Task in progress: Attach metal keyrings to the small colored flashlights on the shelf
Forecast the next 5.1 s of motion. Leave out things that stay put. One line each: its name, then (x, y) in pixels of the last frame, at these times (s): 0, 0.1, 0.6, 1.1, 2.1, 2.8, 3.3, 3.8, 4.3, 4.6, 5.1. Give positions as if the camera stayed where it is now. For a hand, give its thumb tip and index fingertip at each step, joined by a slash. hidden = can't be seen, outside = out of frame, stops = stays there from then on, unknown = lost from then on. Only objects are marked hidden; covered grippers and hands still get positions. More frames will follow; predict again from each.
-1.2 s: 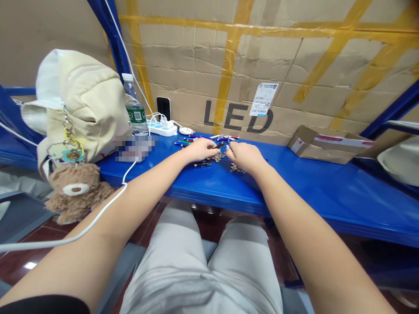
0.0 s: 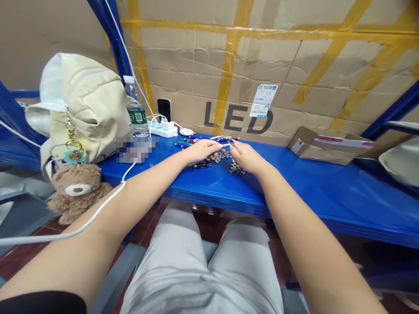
small blue flashlight: (225, 145) (225, 143) (232, 138) hidden hidden hidden hidden hidden hidden hidden hidden
small dark flashlight: hidden hidden hidden (209, 142) (205, 147) (207, 151) (210, 151) stops
left hand: (224, 145)/(222, 153) (223, 143)/(223, 151) (224, 123)/(225, 125) (207, 144)/(206, 144) (208, 153)/(210, 149) (209, 157)/(210, 155) (213, 158)/(213, 158) (213, 157)/(213, 156) (211, 156)/(213, 153) (211, 156)/(213, 154) (213, 158)/(210, 158)
right hand: (229, 147)/(228, 153) (229, 147)/(230, 154) (239, 140)/(238, 141) (234, 148)/(233, 151) (226, 156)/(223, 157) (224, 156)/(223, 157) (219, 148)/(216, 148) (222, 147)/(219, 144) (217, 161)/(216, 160) (219, 161)/(218, 162) (220, 147)/(219, 147)

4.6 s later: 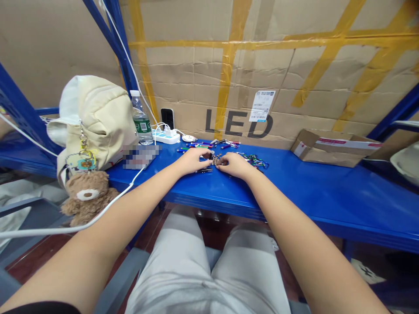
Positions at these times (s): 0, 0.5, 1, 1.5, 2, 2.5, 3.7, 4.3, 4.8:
small dark flashlight: (211, 156) (213, 155) (211, 155) (200, 146) (202, 149) (207, 157) (203, 152) stops
left hand: (211, 161)/(212, 159) (212, 163)/(210, 163) (212, 162)/(210, 163) (203, 152)/(202, 150) (204, 154)/(203, 153) (207, 162)/(208, 161) (204, 157)/(204, 156) stops
right hand: (219, 166)/(218, 167) (219, 153)/(218, 153) (218, 154)/(215, 150) (208, 167)/(206, 167) (207, 163)/(209, 165) (211, 154)/(211, 157) (210, 162)/(211, 163) (214, 146)/(214, 142) (247, 158)/(246, 156)

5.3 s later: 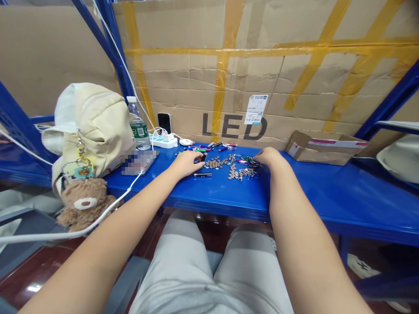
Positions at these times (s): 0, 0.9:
right hand: (251, 161)/(255, 160) (229, 161)/(231, 163)

